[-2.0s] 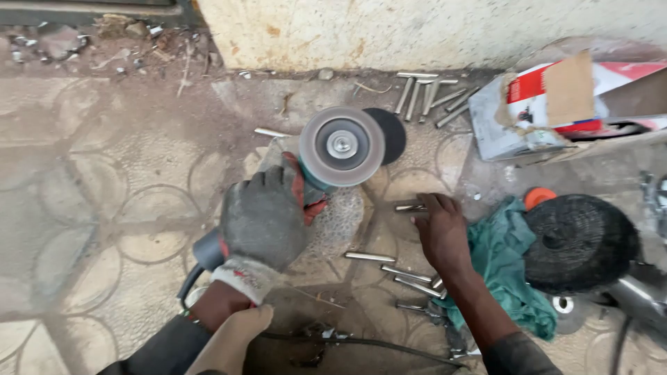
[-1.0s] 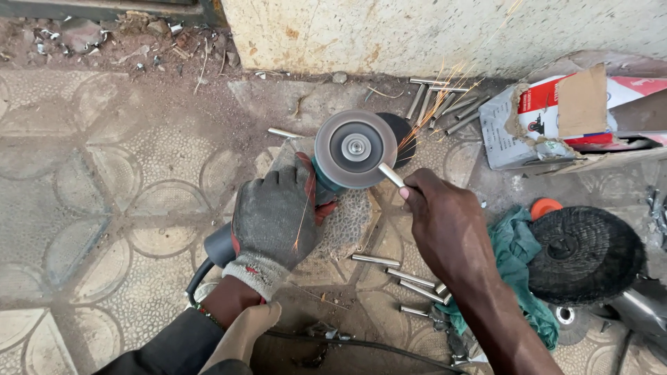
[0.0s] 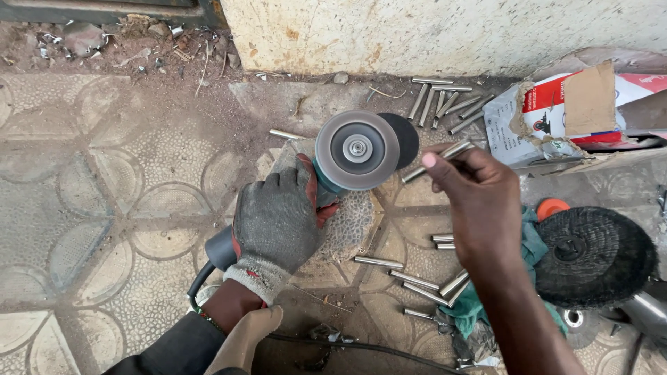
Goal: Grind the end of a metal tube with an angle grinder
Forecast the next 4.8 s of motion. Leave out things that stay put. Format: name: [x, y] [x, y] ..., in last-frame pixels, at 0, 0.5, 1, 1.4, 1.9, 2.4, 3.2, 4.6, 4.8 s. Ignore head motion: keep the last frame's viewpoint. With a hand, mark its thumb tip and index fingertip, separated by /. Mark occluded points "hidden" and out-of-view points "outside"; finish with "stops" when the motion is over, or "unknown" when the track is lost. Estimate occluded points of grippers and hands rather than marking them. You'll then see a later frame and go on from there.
short steel tube: [437, 161] [406, 173] [428, 171] [448, 130] stops
short steel tube: [444, 237] [444, 237] [444, 237] [444, 237] [455, 240] [412, 179] [384, 152] [411, 172] [415, 179]
right hand: [428, 163]/[426, 158] [403, 174]/[399, 175] [425, 152]/[411, 178] [467, 211]/[459, 212] [452, 248]/[448, 242] [399, 181]/[400, 183] [402, 149]/[399, 140] [407, 170]/[411, 177] [390, 182]/[406, 174]

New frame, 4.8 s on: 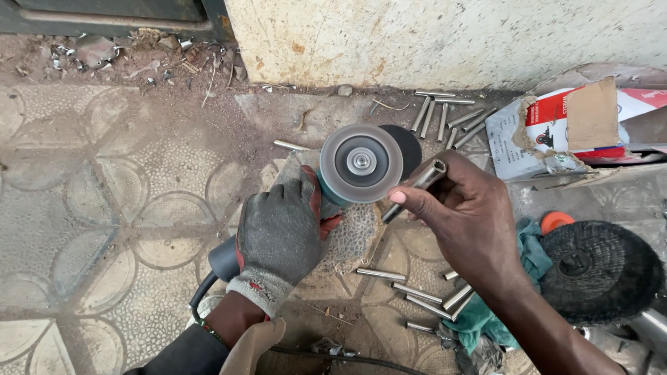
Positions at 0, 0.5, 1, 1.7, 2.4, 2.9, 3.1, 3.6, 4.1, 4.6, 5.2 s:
short steel tube: [414, 192] [417, 197] [459, 167] [416, 165] [414, 176] [412, 181] [408, 183] [400, 188] [434, 166] [399, 182] [407, 189]
right hand: [392, 192]/[408, 183] [395, 186]/[416, 194] [460, 126]/[452, 169] [409, 165]/[404, 163] [407, 174]/[407, 171] [402, 179]/[400, 171] [399, 180]/[398, 174] [395, 190]/[387, 178] [440, 148]/[443, 164] [399, 182]/[405, 180] [415, 183]/[414, 183]

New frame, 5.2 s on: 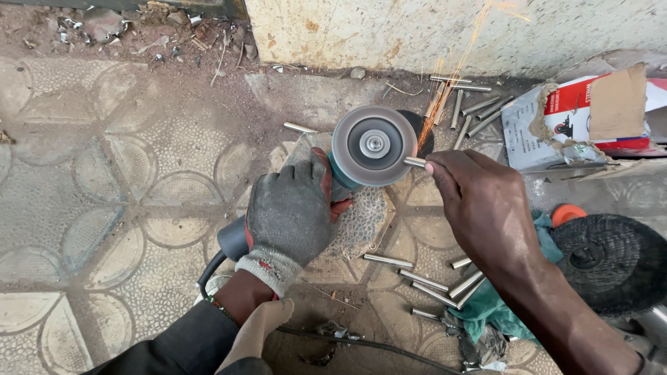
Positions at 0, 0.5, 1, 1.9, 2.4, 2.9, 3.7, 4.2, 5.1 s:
short steel tube: [429, 166] [458, 160] [439, 142] [427, 154] [423, 155] [430, 152] [467, 135] [425, 149] [461, 139]
right hand: [430, 166]/[428, 166] [476, 147]/[457, 159] [435, 137]/[431, 141] [417, 154]/[418, 153] [412, 154]/[414, 152] [408, 157]/[417, 151] [481, 110]/[472, 124] [408, 152]/[409, 149] [474, 123]/[458, 134]

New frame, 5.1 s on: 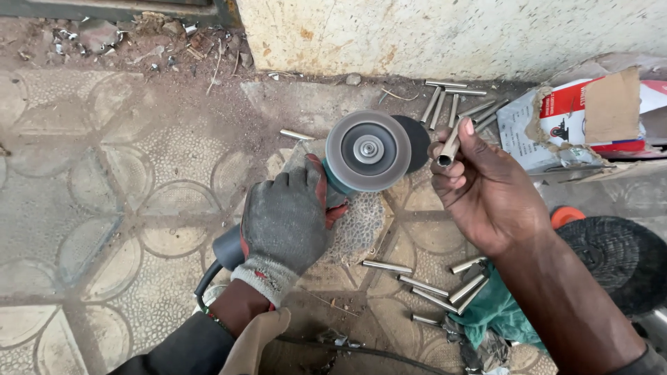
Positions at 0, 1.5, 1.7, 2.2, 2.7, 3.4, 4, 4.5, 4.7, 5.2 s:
short steel tube: [453, 142] [417, 155] [409, 158] [421, 153] [415, 163] [425, 158] [440, 147] [446, 141] [421, 157] [395, 175]
left hand: [345, 205]/[309, 156] [344, 207]/[312, 156] [343, 208]/[310, 156] [343, 208]/[310, 155] [343, 206]/[312, 155] [344, 207]/[313, 154] [345, 206]/[315, 153] [347, 206]/[316, 152] [346, 208]/[313, 154] [323, 224]/[312, 158]
right hand: [465, 126]/[450, 137] [399, 157]/[402, 154] [393, 162]/[398, 155] [404, 160]/[404, 151] [400, 168]/[400, 160] [412, 159]/[412, 151] [444, 139]/[441, 144] [445, 135]/[443, 143] [409, 155]/[409, 162] [404, 167]/[373, 163]

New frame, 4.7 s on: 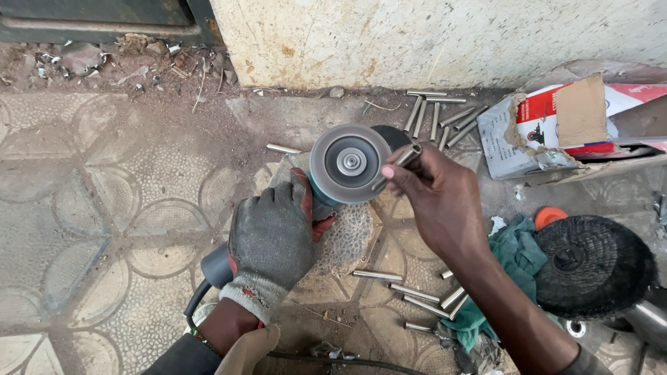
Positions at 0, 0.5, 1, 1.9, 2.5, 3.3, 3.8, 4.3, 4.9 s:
teal angle grinder: [306, 208] [307, 207] [318, 210] [330, 232] [433, 250] [430, 255] [417, 258] [411, 265] [415, 266]
short steel tube: [396, 169] [367, 189] [300, 244] [284, 253] [286, 200] [334, 199] [346, 203] [336, 198] [331, 201]
left hand: [330, 219]/[295, 169] [307, 237]/[293, 173] [291, 231]/[297, 204] [278, 243]/[292, 243] [281, 203]/[274, 150] [326, 196]/[344, 180] [336, 204]/[356, 187] [324, 203]/[327, 193] [331, 203]/[333, 198]
right hand: [384, 167]/[386, 174] [374, 181]/[346, 178] [297, 243]/[304, 239] [306, 260]/[308, 233] [436, 258]/[430, 239] [428, 254]/[452, 212] [391, 266]/[458, 200] [388, 278]/[445, 210] [391, 281]/[442, 211]

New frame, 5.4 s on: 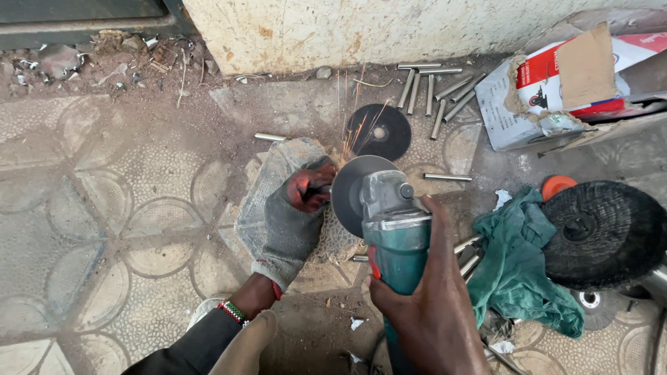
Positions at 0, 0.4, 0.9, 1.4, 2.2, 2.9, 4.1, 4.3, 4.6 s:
teal angle grinder: [397, 257] [400, 268] [425, 272] [422, 275] [403, 279] [397, 279] [404, 272] [393, 275] [398, 278]
short steel tube: [323, 191] [324, 195] [318, 200] [330, 214] [328, 207] hidden [320, 210] stops
left hand: [320, 194]/[324, 193] [311, 193]/[316, 193] [334, 183]/[337, 175] [322, 213]/[345, 192] [332, 204]/[342, 187] [332, 205]/[338, 186] [330, 198]/[340, 201] [324, 206]/[335, 188] [329, 202]/[343, 193]
right hand: [372, 271]/[422, 195] [375, 283]/[421, 206] [394, 294]/[456, 214] [396, 287]/[462, 209] [378, 296]/[444, 213] [377, 299]/[444, 212] [370, 306]/[434, 209] [361, 308]/[424, 208] [370, 314]/[433, 218]

